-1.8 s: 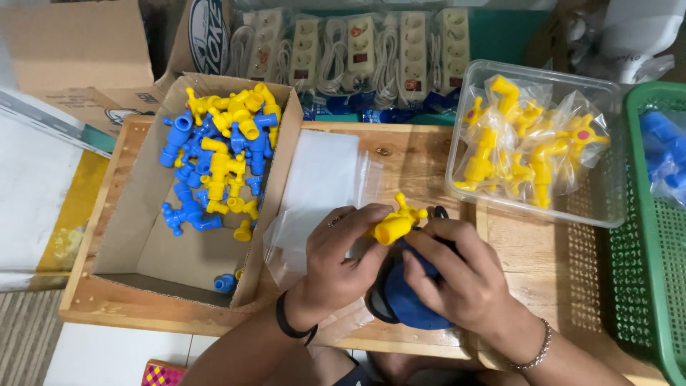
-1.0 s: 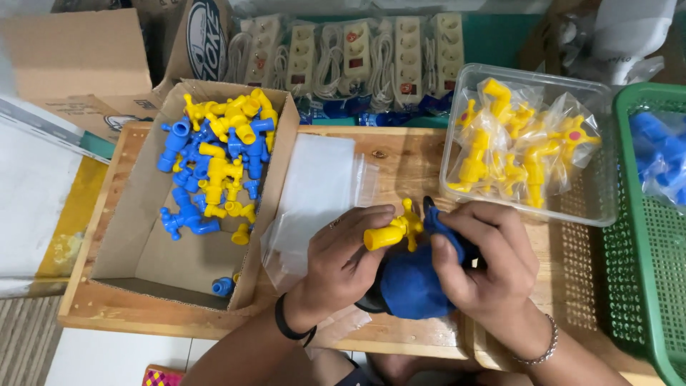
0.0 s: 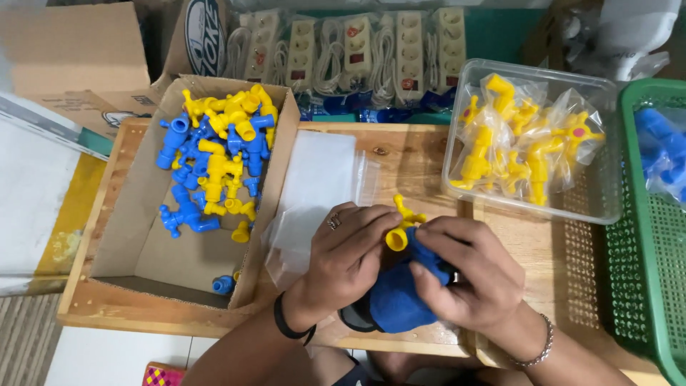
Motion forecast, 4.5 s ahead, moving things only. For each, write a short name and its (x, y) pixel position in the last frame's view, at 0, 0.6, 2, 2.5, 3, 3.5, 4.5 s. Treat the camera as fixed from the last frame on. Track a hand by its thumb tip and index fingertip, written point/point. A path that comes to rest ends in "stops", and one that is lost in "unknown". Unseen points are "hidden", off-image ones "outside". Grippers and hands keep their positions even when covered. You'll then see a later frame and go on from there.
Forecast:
yellow plastic faucet: (401, 228) (398, 229) (298, 225) (311, 223) (323, 205) (313, 206) (345, 233)
blue cloth with black trim: (403, 293) (415, 280) (418, 289) stops
clear plastic bag: (298, 259) (298, 259) (313, 295) (328, 279) (341, 258) (336, 253) (384, 244)
left hand: (378, 228)/(398, 219) (402, 237)/(395, 216) (299, 239)/(290, 216) (303, 235)/(300, 199) (308, 210)/(313, 192) (308, 210)/(311, 187) (350, 249)/(349, 226)
right hand: (415, 265)/(423, 233) (425, 226)/(427, 205) (324, 288)/(331, 283) (350, 271)/(353, 268) (348, 291)/(334, 248) (351, 252)/(339, 248) (403, 195)/(396, 172)

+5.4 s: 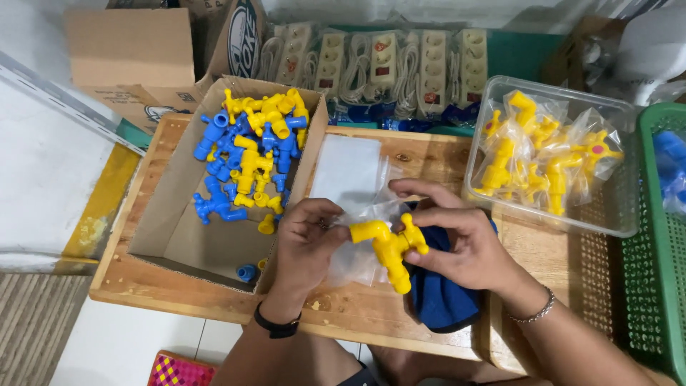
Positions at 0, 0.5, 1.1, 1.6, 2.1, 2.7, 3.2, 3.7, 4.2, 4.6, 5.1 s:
yellow plastic faucet: (390, 247) (391, 237) (391, 236) (441, 178) (404, 210) (396, 211) (384, 222) (383, 224) (373, 224) (359, 229) (357, 230)
clear plastic bag: (364, 244) (357, 259) (363, 259) (380, 246) (369, 259) (374, 268) (367, 267) (369, 271) (361, 268) (358, 280) (357, 278)
left hand: (348, 227)/(337, 207) (358, 229)/(346, 206) (353, 218)/(368, 221) (360, 225)/(369, 231) (368, 229)/(365, 222) (359, 227)/(360, 230) (359, 223)/(362, 223) (369, 227)/(362, 213) (352, 223)/(355, 218) (340, 219)/(342, 213) (338, 221)/(340, 213)
right hand: (399, 252)/(396, 230) (401, 245)/(403, 223) (403, 243)/(405, 217) (454, 196)/(465, 168) (418, 225)/(431, 192) (404, 226)/(426, 201) (391, 241)/(410, 214) (384, 252)/(406, 223) (382, 249)/(390, 222) (390, 243)/(388, 238) (372, 265)/(376, 254)

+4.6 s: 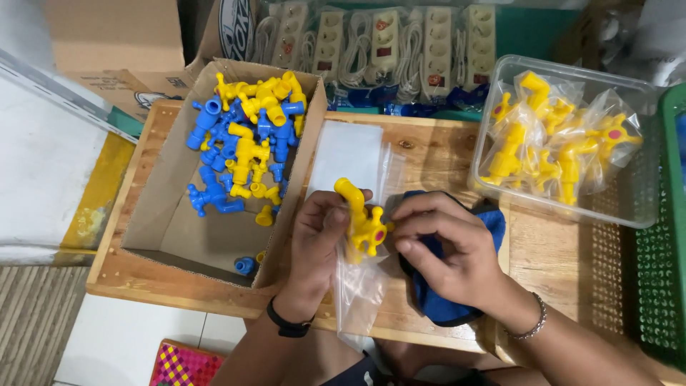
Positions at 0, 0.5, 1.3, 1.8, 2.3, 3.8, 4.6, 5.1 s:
yellow plastic faucet: (361, 223) (359, 223) (371, 227) (370, 238) (375, 236) (403, 234) (392, 227) (398, 210)
clear plastic bag: (360, 277) (359, 275) (367, 269) (370, 281) (377, 280) (397, 239) (395, 223) (405, 209)
left hand: (341, 212)/(343, 206) (339, 215)/(341, 206) (353, 225)/(356, 216) (342, 236)/(348, 227) (366, 233)/(340, 192) (403, 278)/(401, 267) (389, 243)/(377, 225) (378, 213)/(376, 212)
right hand: (394, 239)/(392, 234) (375, 261)/(379, 251) (398, 271)/(394, 260) (402, 268)/(409, 251) (409, 264)/(403, 255) (419, 221)/(413, 229) (425, 214)/(423, 218) (442, 184)/(433, 185)

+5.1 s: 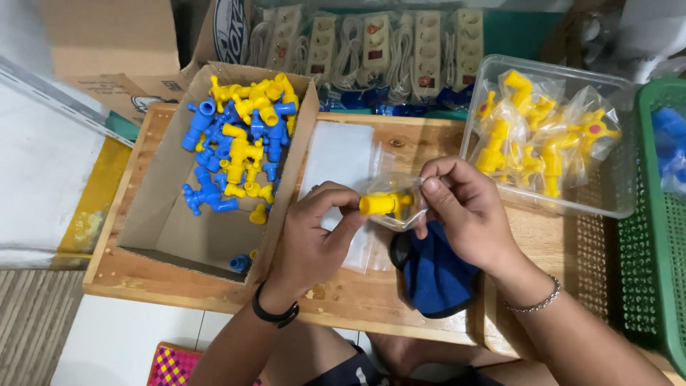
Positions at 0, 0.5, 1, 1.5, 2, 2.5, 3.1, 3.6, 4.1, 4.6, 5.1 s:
yellow plastic faucet: (386, 205) (370, 211) (385, 206) (385, 231) (357, 228) (364, 222) (370, 231) (364, 235) (380, 234) (380, 238) (384, 233)
clear plastic bag: (392, 204) (379, 208) (386, 202) (391, 221) (361, 202) (374, 196) (379, 203) (381, 201) (390, 207) (392, 208) (389, 223)
left hand: (366, 208)/(364, 207) (354, 191)/(352, 195) (361, 194)/(344, 146) (379, 220)/(371, 221) (359, 179)/(344, 181) (326, 171)/(311, 128) (367, 210)/(364, 214) (372, 218)/(363, 222) (376, 225)/(375, 218) (386, 220)/(381, 224) (383, 242)/(377, 232)
right hand: (428, 179)/(420, 180) (421, 188)/(416, 178) (408, 192)/(399, 190) (417, 211)/(437, 212) (358, 237)/(354, 208) (376, 213)/(374, 212) (395, 182)/(412, 214) (371, 221)/(358, 187) (403, 192)/(380, 173) (387, 217)/(367, 179) (393, 192)/(367, 191)

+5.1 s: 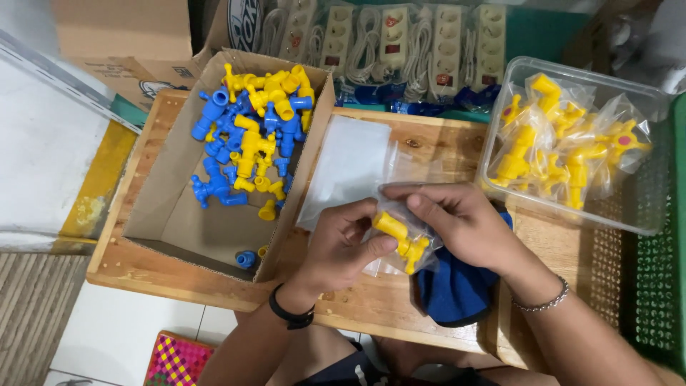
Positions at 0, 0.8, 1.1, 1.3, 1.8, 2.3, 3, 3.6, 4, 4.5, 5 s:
yellow plastic faucet: (401, 239) (382, 220) (386, 226) (403, 214) (377, 206) (387, 204) (538, 141) (598, 144) (577, 146) (570, 149) (571, 145)
clear plastic bag: (407, 228) (391, 220) (393, 226) (407, 216) (383, 208) (391, 206) (545, 139) (601, 145) (580, 146) (571, 150) (572, 145)
left hand: (400, 248)/(394, 237) (375, 211)/(372, 201) (378, 205)/(378, 195) (415, 261)/(399, 194) (387, 229)/(371, 182) (402, 224)/(386, 189) (521, 188)/(496, 117) (585, 173)/(575, 143) (572, 162)/(554, 164) (555, 162)/(551, 152) (565, 176)/(583, 146)
right hand: (413, 197)/(385, 194) (408, 224)/(395, 180) (402, 206)/(394, 184) (421, 190)/(418, 171) (418, 209)/(405, 213) (401, 240)/(400, 156) (551, 170)/(577, 134) (616, 167)/(651, 136) (587, 162)/(594, 143) (587, 158)/(594, 142) (581, 161)/(593, 145)

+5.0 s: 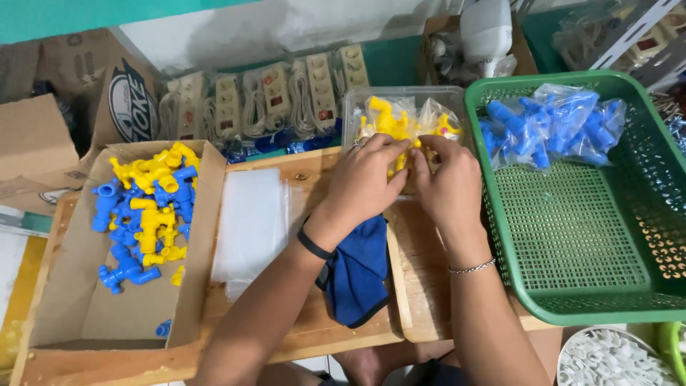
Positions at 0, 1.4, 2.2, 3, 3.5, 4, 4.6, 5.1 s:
yellow plastic faucet: (402, 145) (365, 167) stops
blue cloth with black trim: (356, 269) (349, 278) (331, 283) (195, 300) (198, 289) (192, 296) (329, 281) (323, 280)
clear plastic bag: (403, 145) (367, 166) stops
blue plastic faucet: (128, 269) (128, 269) (128, 269) (136, 272) (101, 280) (88, 273) (289, 234) (296, 232)
left hand: (404, 170)/(410, 143) (311, 234)/(313, 224) (291, 227)/(278, 219) (140, 290)/(131, 260) (105, 288)/(95, 266) (110, 288)/(86, 258) (298, 247)/(292, 225) (304, 254)/(302, 215)
right hand: (416, 154)/(421, 140) (316, 248)/(312, 224) (306, 252)/(318, 257) (119, 271)/(139, 261) (130, 253)/(119, 236) (145, 242)/(149, 223) (327, 223)/(334, 210) (328, 263)/(313, 239)

